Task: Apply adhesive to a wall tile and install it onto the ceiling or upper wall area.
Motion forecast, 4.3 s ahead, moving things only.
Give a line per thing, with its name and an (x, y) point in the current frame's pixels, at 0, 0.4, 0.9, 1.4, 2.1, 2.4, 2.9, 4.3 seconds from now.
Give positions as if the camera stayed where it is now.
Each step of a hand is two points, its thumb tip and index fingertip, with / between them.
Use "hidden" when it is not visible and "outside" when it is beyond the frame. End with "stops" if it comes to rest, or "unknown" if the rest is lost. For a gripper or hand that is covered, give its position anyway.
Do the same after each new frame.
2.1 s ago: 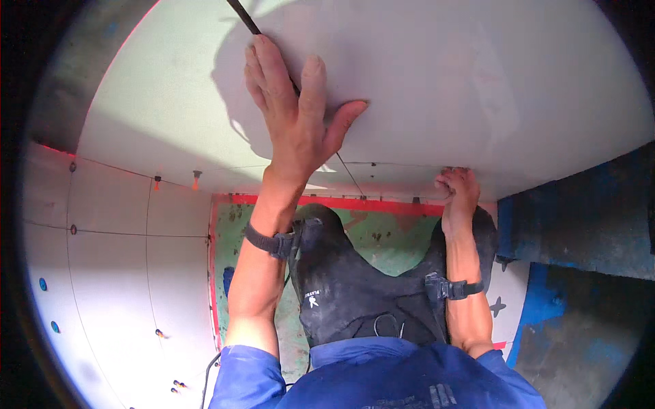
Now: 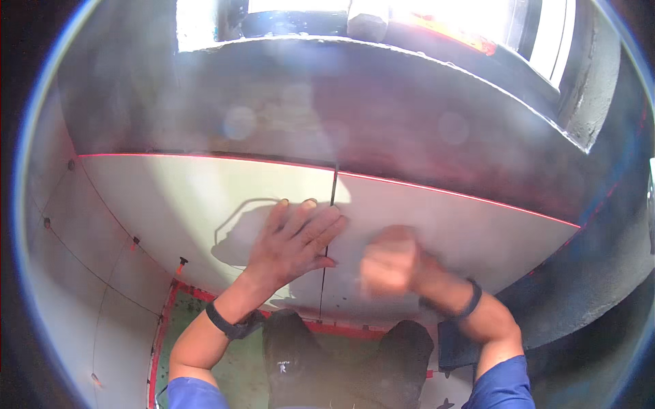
left hand: (329, 264)/(341, 220) (328, 264)/(343, 221) (323, 270)/(332, 227) (326, 279)/(340, 239) (323, 280)/(336, 242) (316, 274)/(331, 230) (310, 290)/(316, 248) (279, 225)/(278, 169)
right hand: (361, 313)/(391, 316) (355, 278)/(382, 277) (347, 306)/(367, 301) (363, 328)/(373, 323) (357, 322)/(362, 316) (351, 321)/(358, 318) (383, 342)/(397, 341) (456, 270)/(500, 263)

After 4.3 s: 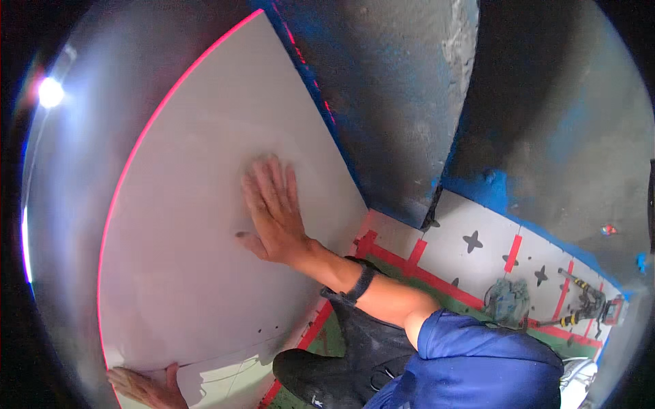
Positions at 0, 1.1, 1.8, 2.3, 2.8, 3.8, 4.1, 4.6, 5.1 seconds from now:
right hand: (233, 234)/(245, 173) (253, 212)/(287, 146) (268, 206)/(299, 148) (227, 212)/(253, 142) (200, 253)/(187, 194) (225, 328)/(196, 330) (248, 371)/(239, 373) (212, 375)/(207, 367) (269, 371)/(256, 370)

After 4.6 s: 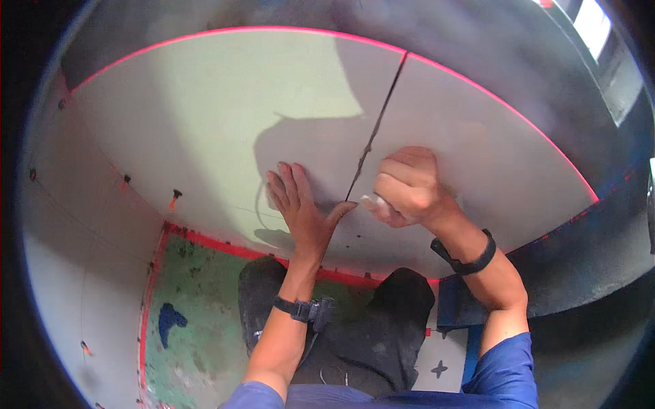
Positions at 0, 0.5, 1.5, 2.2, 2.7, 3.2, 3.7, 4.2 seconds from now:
left hand: (352, 203)/(296, 164) (346, 209)/(286, 171) (345, 205)/(289, 168) (340, 234)/(302, 207) (336, 228)/(296, 198) (376, 100)/(390, 61) (384, 108)/(385, 67) (369, 105)/(382, 72)
right hand: (368, 202)/(396, 198) (370, 263)/(378, 251) (357, 265)/(365, 259) (381, 259)/(388, 254) (382, 205)/(409, 209) (388, 231)/(413, 231) (401, 263)/(427, 259) (411, 202)/(441, 207)

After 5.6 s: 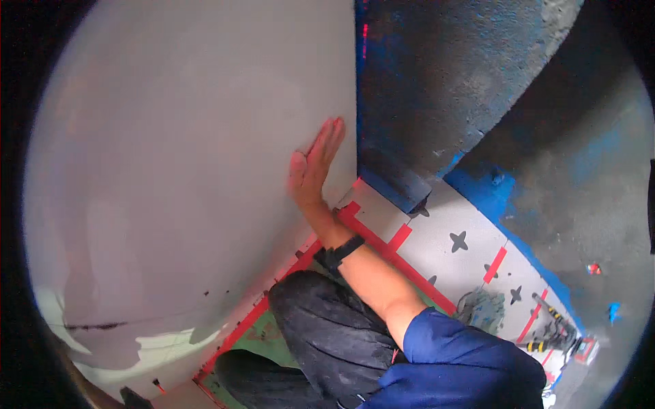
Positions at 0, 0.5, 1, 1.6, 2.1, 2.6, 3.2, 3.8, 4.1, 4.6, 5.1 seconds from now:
right hand: (292, 150)/(331, 120) (253, 168)/(295, 130) (343, 343)/(355, 310) outside outside unknown

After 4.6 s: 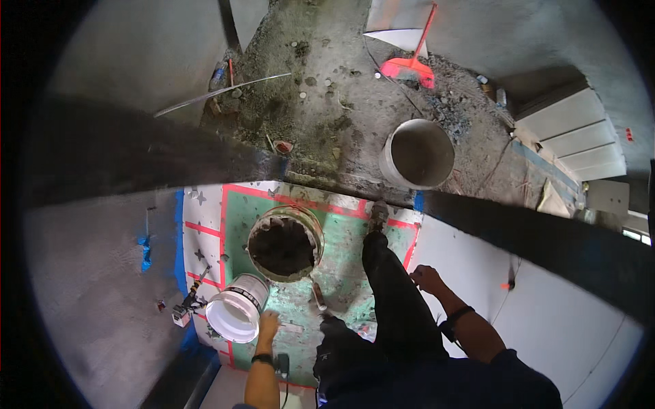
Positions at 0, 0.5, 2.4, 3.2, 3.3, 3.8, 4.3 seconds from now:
left hand: (276, 314)/(277, 315) (291, 172)/(290, 167) (341, 172)/(336, 175) (340, 387)/(342, 386) (347, 396)/(352, 394) (373, 376)/(375, 374) (319, 407)/(321, 404)
right hand: (412, 274)/(417, 276) (413, 209)/(413, 207) (377, 139)/(374, 137) (275, 327)/(279, 324) (259, 322)/(263, 320) (245, 345)/(246, 345) outside

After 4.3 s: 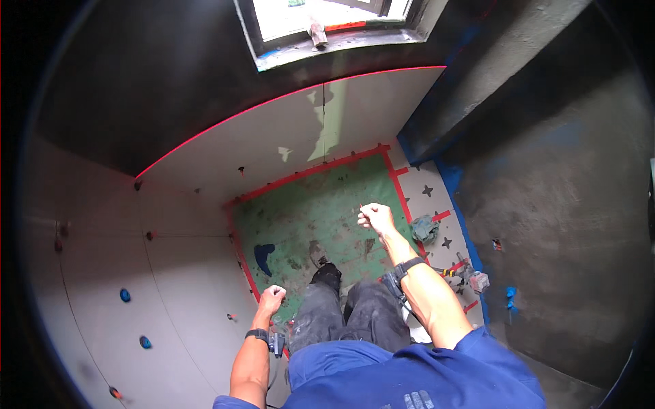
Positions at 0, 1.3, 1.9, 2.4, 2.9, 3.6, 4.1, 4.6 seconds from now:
blue cloth: (262, 256) (262, 256) (262, 256) (262, 256) (262, 256) (279, 250) (317, 252) (339, 257)
small flat scraper: hidden (327, 140) (325, 121) (325, 97) (314, 185) (362, 245) (433, 351) (392, 370)
left hand: (283, 293)/(284, 294) (314, 283)/(315, 286) (318, 274)/(319, 276) (315, 283)/(316, 282) (283, 280)/(284, 280) (277, 257)/(273, 253) (307, 254)/(309, 250) (331, 256)/(329, 250)
right hand: (363, 208)/(360, 211) (326, 138)/(324, 140) (326, 119)/(322, 120) (327, 95)/(323, 97) (316, 181)/(314, 182) (363, 242)/(363, 243) (438, 353)/(439, 349) (392, 368)/(391, 369)

